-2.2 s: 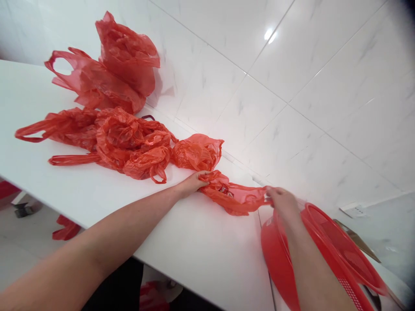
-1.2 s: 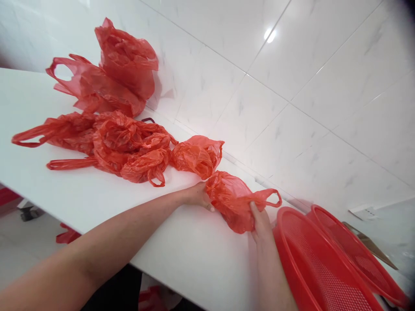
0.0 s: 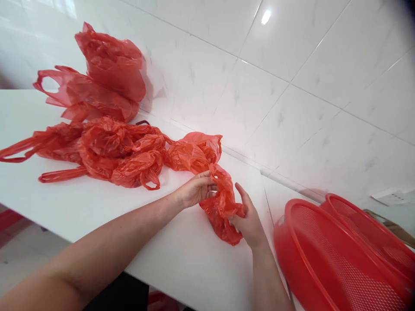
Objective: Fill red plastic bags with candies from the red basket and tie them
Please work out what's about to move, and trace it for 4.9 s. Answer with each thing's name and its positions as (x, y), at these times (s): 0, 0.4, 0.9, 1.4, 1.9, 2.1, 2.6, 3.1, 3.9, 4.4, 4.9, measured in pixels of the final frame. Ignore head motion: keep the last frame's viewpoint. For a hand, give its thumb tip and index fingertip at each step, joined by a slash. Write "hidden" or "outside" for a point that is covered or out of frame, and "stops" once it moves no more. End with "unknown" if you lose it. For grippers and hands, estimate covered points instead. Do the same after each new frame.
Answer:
red plastic bag: (223, 210) (224, 222) (226, 221) (223, 222) (225, 225) (226, 223) (229, 218) (232, 204) (210, 170) hidden hidden
red plastic bag: (195, 152) (195, 152) (195, 152) (195, 152) (195, 152) (195, 152) (195, 152) (195, 152) (195, 152) (195, 152) (207, 165)
left hand: (217, 180)/(222, 177) (232, 207)/(239, 191) (219, 193)/(227, 186) (221, 198)/(230, 197) (222, 207)/(225, 204) (220, 206)/(222, 204) (217, 195)/(220, 197) (203, 175)/(205, 177) (201, 163)/(206, 161) (193, 157)/(192, 136) (193, 183)/(197, 184)
right hand: (226, 211)/(236, 185) (224, 203)/(225, 200) (260, 201)/(236, 201) (229, 210)/(231, 197) (232, 207)/(230, 198) (240, 203)/(235, 196) (247, 201)/(252, 194) (253, 209)/(253, 203) (231, 200)/(227, 205) (225, 202)/(222, 207) (229, 201)/(229, 196)

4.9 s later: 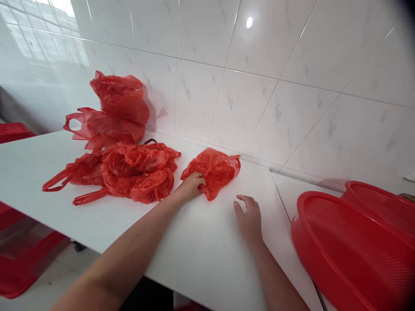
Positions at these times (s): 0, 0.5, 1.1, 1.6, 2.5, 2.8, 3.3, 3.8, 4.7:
red plastic bag: hidden (243, 195) (253, 195) (238, 184) (221, 191) (223, 194) (237, 193) (242, 194) (235, 193)
red plastic bag: (212, 170) (227, 180) (205, 162) (197, 156) stops
left hand: (201, 189)/(205, 190) (217, 207)/(221, 201) (203, 182)/(201, 168) (231, 204)/(230, 183) (210, 176)/(214, 179) (208, 176)/(209, 180) (231, 204)/(232, 189) (216, 194)/(218, 196) (203, 172)/(205, 173)
right hand: (237, 203)/(237, 197) (236, 204)/(234, 196) (269, 196)/(267, 193) (234, 204)/(233, 196) (231, 204)/(237, 192) (265, 198)/(263, 198) (269, 198)/(268, 196) (268, 201)/(272, 205) (274, 201)/(271, 196)

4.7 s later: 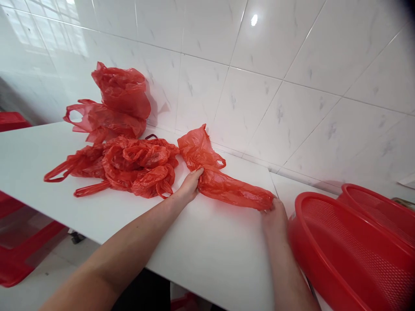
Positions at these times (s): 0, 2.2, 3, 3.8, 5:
red plastic bag: (235, 191) (228, 196) (235, 209) (232, 208) (236, 205)
left hand: (204, 169)/(206, 170) (222, 199)/(230, 194) (227, 204)/(231, 201) (219, 187)/(218, 178) (219, 185)/(218, 187)
right hand: (272, 200)/(270, 195) (225, 213)/(224, 210) (248, 202)/(246, 206) (244, 202)/(245, 194) unknown

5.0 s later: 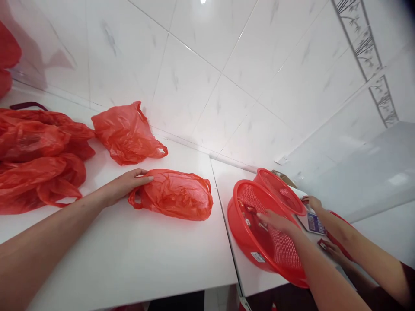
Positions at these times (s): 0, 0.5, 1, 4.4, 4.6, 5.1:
handful of red-wrapped candies: hidden hidden (245, 184) (177, 200) stops
red-wrapped candy: hidden hidden hidden (224, 183) (189, 193) hidden
left hand: (155, 177)/(155, 179) (156, 180)/(154, 179) (154, 179)/(153, 177) (153, 180)/(152, 179) (152, 180)/(152, 178) (151, 185)/(153, 176)

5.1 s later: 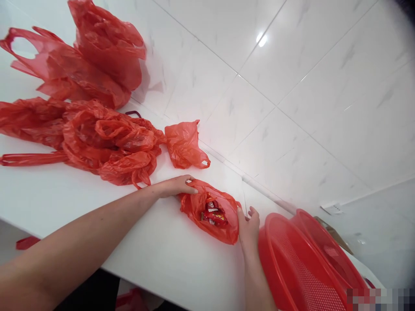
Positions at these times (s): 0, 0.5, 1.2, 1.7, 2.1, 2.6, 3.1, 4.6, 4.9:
red plastic bag: (211, 213) (213, 198) (210, 196) (216, 197) (219, 198) (218, 203) (213, 219) (207, 220) (205, 221)
handful of red-wrapped candies: (213, 214) (213, 198) (218, 196) (222, 194) (224, 195) hidden hidden hidden hidden
left hand: (198, 191)/(198, 184) (195, 176)/(193, 166) (189, 181)/(189, 159) (186, 161)/(186, 152) (202, 194)/(207, 177) (204, 177)/(203, 175) (209, 183)/(209, 187) (211, 195)/(209, 197) (210, 192)/(205, 196)
right hand: (240, 210)/(251, 207) (235, 200)/(235, 198) (238, 204)/(235, 206) (260, 209)/(256, 203) (247, 209)/(235, 196) (258, 206)/(250, 199) (254, 204)/(248, 212) unknown

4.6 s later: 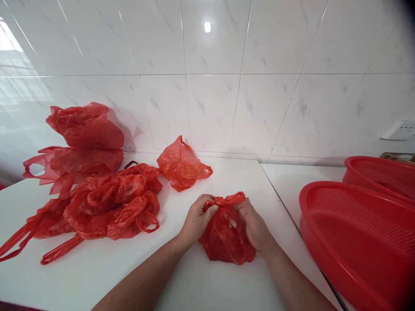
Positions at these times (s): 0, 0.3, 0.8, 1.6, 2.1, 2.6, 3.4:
red plastic bag: (226, 233) (225, 235) (228, 233) (229, 215) (227, 220) (127, 168) (134, 183)
left hand: (216, 206)/(216, 209) (215, 202)/(213, 209) (218, 212)/(219, 214) (200, 196)/(201, 192) (225, 233)/(229, 206) (137, 179)/(130, 165) (191, 198)/(185, 182)

